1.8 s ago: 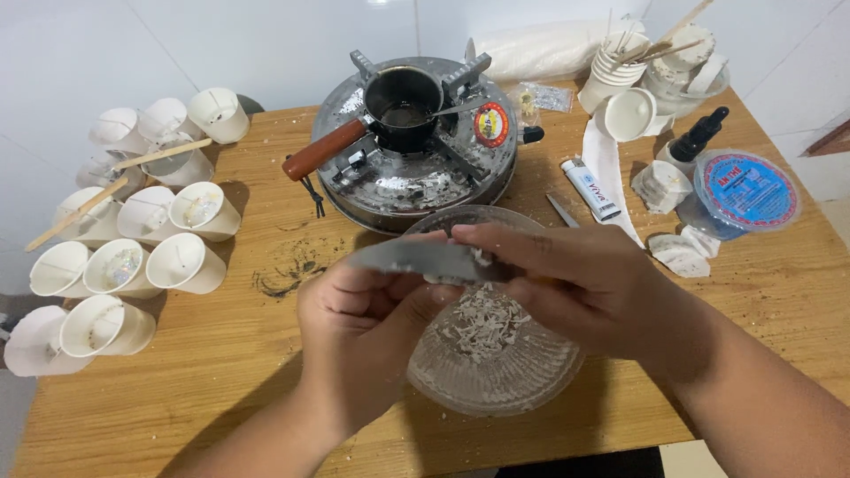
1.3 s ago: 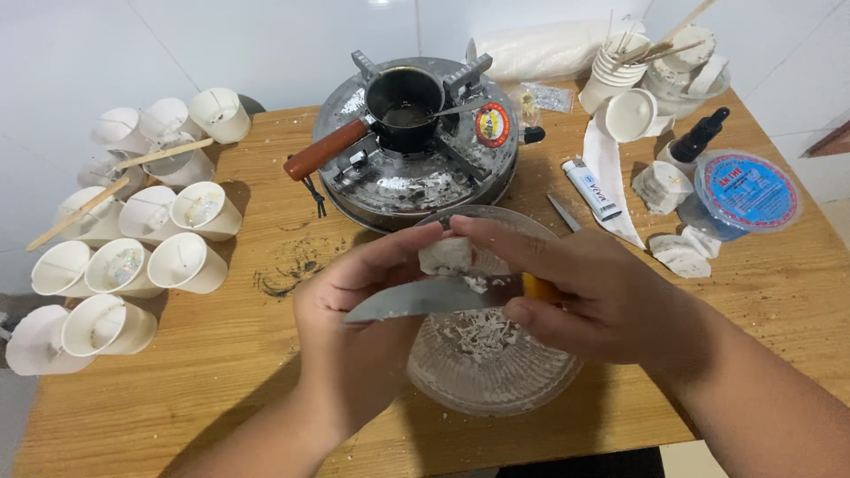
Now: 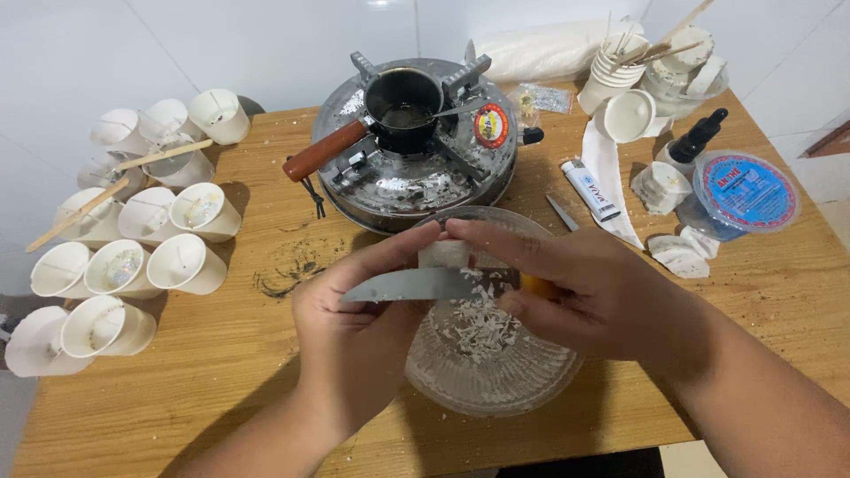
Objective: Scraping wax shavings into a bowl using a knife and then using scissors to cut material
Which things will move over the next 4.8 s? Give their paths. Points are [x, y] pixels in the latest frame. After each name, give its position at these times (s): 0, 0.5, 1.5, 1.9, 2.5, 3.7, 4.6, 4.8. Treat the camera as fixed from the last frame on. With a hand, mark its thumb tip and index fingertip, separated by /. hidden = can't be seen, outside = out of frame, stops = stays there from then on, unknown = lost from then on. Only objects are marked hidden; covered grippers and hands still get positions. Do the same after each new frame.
knife with yellow handle: [467, 283] [457, 261] [467, 286] [468, 289] [455, 262] [450, 262] [449, 278] [448, 275]
small white wax chunk: [445, 255] [445, 275] [444, 253] stops
left hand: [437, 277]/[429, 234] [451, 293]/[439, 247] [439, 278]/[431, 229] [441, 278]/[433, 231] [452, 290]/[445, 245] [451, 290]/[442, 257] [446, 277]/[439, 237] [450, 285]/[439, 239]

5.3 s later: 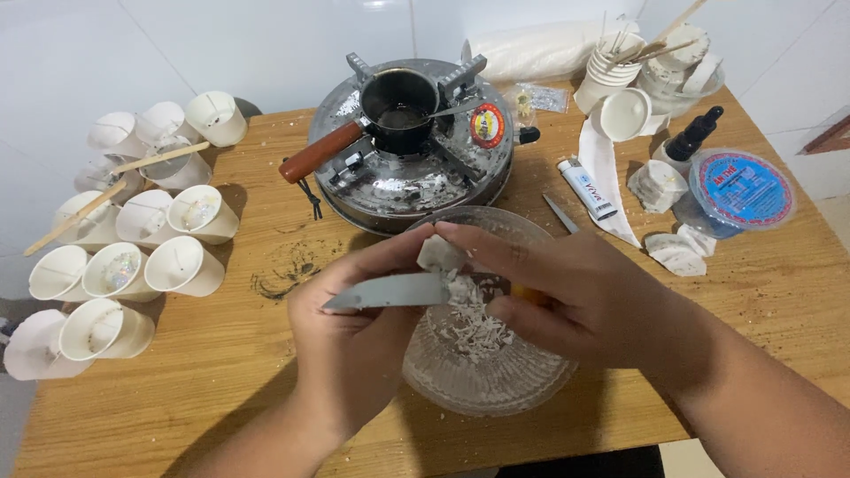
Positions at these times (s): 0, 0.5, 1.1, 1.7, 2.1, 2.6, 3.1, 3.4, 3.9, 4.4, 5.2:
knife with yellow handle: [449, 289] [445, 274] [442, 266] [440, 268] [446, 273] [444, 266] [463, 286] [443, 272] [512, 257] [542, 280] [537, 313]
left hand: [436, 279]/[433, 233] [442, 283]/[433, 238] [443, 288]/[437, 247] [453, 298]/[436, 243] [449, 298]/[442, 265] [454, 301]/[443, 266] [428, 264]/[430, 220] [423, 263]/[427, 227] [419, 277]/[422, 223] [473, 307]/[522, 271] [512, 348]/[527, 299]
right hand: [497, 307]/[449, 232] [493, 296]/[450, 234] [495, 290]/[450, 239] [494, 292]/[449, 235] [494, 299]/[450, 236] [491, 292]/[449, 237] [503, 303]/[457, 228] [495, 293]/[452, 238] [547, 303]/[499, 204] [588, 307]/[549, 260] [582, 348]/[571, 296]

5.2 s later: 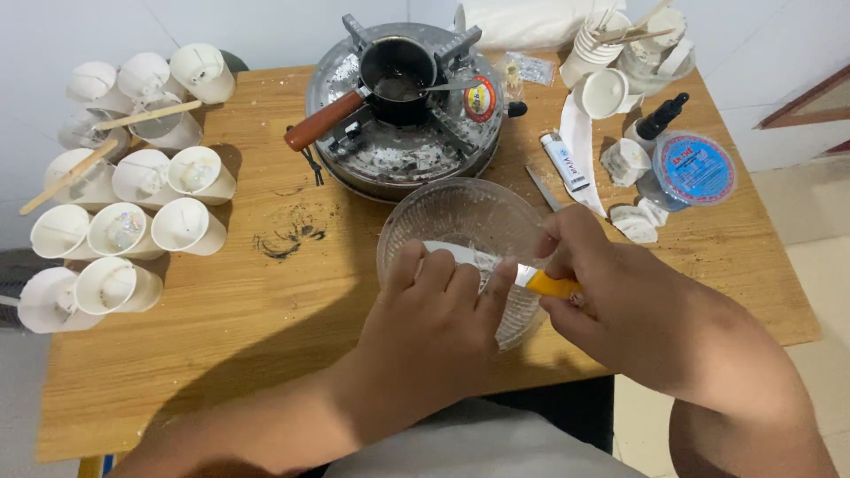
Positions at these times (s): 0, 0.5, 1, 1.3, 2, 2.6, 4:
knife with yellow handle: [518, 274] [535, 285] [570, 293] [590, 297] [623, 311] [578, 292] [512, 245]
left hand: [498, 303]/[512, 263] [484, 301]/[504, 260] [476, 296]/[500, 254] [470, 291]/[494, 255] [454, 297]/[477, 251] [452, 283]/[482, 239] [475, 268]/[458, 182]
right hand: [552, 302]/[547, 261] [571, 315]/[580, 281] [605, 325]/[615, 282] [623, 331]/[634, 287] [653, 345]/[656, 335] [614, 308]/[597, 302] [484, 264]/[482, 251]

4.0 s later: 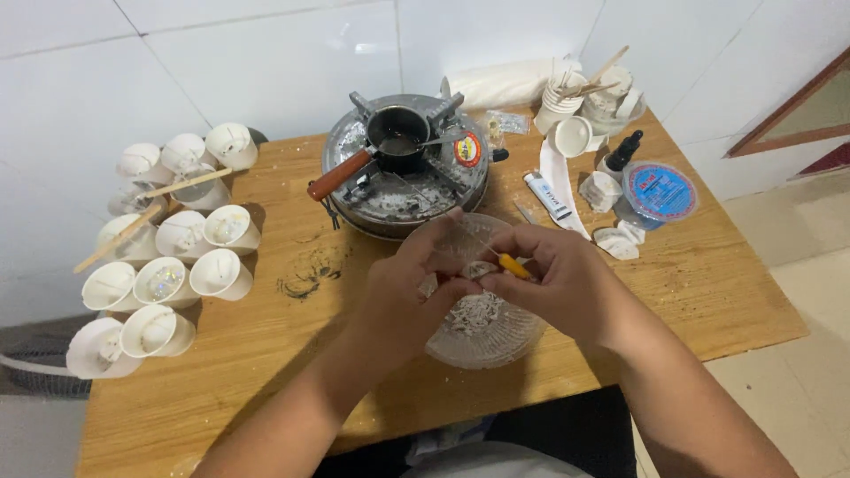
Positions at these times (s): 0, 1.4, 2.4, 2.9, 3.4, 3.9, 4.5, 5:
knife with yellow handle: [505, 260] [563, 191] hidden hidden hidden [533, 163] stops
clear plastic bowl: [477, 297] [475, 291] [478, 296] [482, 308] [504, 316] [486, 301] [351, 73] [348, 88]
round metal portable stove: [406, 175] [406, 175] [406, 175] [419, 181] [428, 188] [417, 183] [432, 220] [432, 220]
left hand: [476, 284]/[455, 213] [415, 257]/[416, 241] [418, 270]/[425, 260] [406, 309]/[427, 262] [418, 328]/[441, 274] [380, 292]/[404, 217] [265, 90]/[274, 31] [251, 65]/[279, 47]
right hand: [483, 279]/[481, 269] [574, 219]/[585, 201] [499, 148]/[487, 149] [502, 176]/[488, 163] [522, 193]/[508, 176] [509, 185]/[516, 212] [555, 139]/[543, 130] [482, 188]/[474, 142]

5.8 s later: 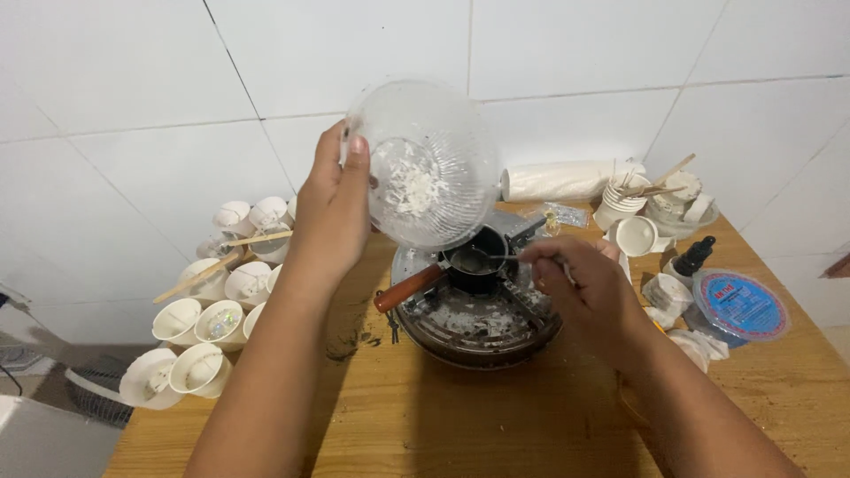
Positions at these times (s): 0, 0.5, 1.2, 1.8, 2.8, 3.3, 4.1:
clear plastic bowl: [421, 166] [411, 151] [419, 158] [458, 174] [464, 174] [413, 154] [343, 219]
small metal spoon: [507, 256] [511, 249] [517, 248] [525, 208] [499, 221] [558, 202] [497, 250]
left hand: [357, 137]/[364, 119] [351, 168]/[349, 117] [373, 173]/[362, 128] [393, 194]/[401, 139] [398, 195]/[407, 141] [367, 171]/[358, 141] [253, 230]/[298, 198]
right hand: [544, 261]/[522, 261] [561, 251]/[537, 261] [583, 246]/[557, 253] [579, 238]/[560, 222] [556, 254]/[518, 245] [632, 221]/[610, 201] [630, 250]/[619, 248]

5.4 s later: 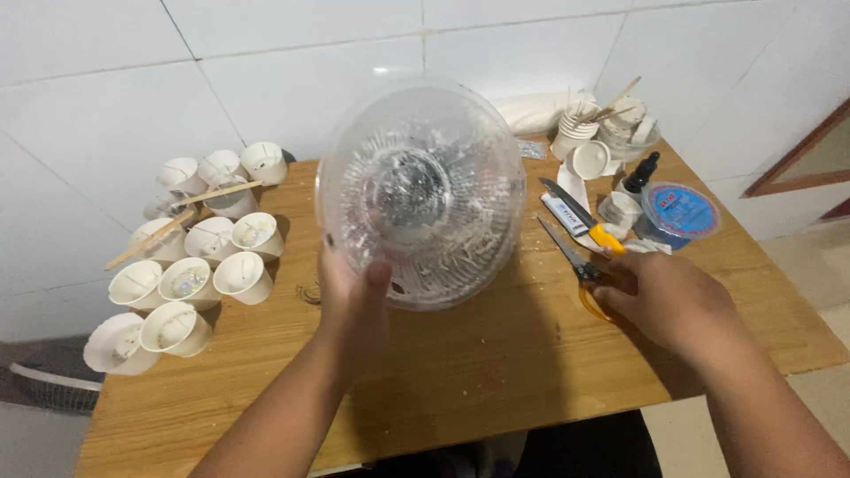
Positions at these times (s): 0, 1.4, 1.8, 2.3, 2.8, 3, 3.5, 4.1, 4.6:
clear plastic bowl: [420, 194] [386, 172] [391, 175] [393, 177] [397, 178] [404, 183] [409, 177] [401, 167] [417, 177]
orange-handled scissors: [586, 272] [512, 201] [528, 207] [530, 210] [534, 191] [509, 203] [523, 207] [503, 206] [514, 214]
left hand: [384, 261]/[372, 179] [413, 251]/[338, 183] [411, 251]/[343, 187] [404, 252]/[349, 191] [402, 248]/[352, 188] [413, 254]/[358, 193] [410, 247]/[336, 168] [395, 227]/[341, 159] [410, 241]/[347, 165]
right hand: [601, 295]/[602, 271] [527, 219]/[522, 240] [552, 227]/[519, 234] [556, 241]/[541, 237] [565, 226]/[563, 224] [534, 238]/[522, 231] [549, 235]/[532, 228] [539, 244]/[510, 221] [546, 250]/[547, 234]

